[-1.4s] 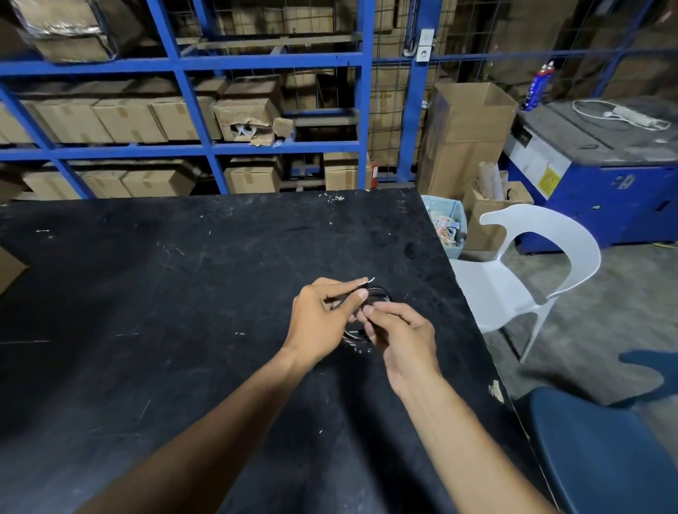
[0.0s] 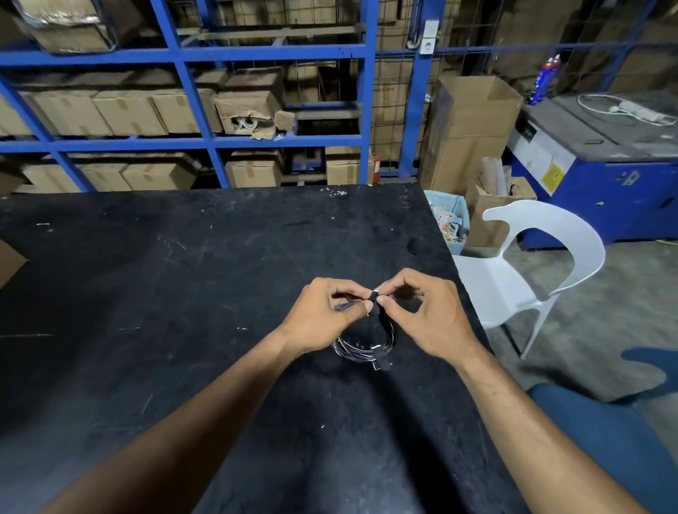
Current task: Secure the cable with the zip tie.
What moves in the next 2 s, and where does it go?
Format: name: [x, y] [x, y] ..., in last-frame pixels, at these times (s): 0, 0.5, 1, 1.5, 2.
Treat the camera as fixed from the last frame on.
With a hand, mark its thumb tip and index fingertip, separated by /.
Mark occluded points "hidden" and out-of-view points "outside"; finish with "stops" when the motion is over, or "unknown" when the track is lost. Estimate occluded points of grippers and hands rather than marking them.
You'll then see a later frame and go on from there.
coiled black cable: [364, 330] [364, 324] [364, 330] [359, 316] [354, 323]
black cable tie with white tip: [374, 297] [372, 291] [379, 294] [376, 278] [364, 296]
left hand: [367, 305]/[375, 299] [367, 303]/[369, 295] [368, 304]/[355, 286] [346, 297]/[347, 307] [336, 321]/[333, 312]
right hand: [382, 298]/[383, 296] [383, 293]/[387, 293] [376, 302]/[379, 283] [370, 285]/[378, 272] [375, 325]/[380, 324]

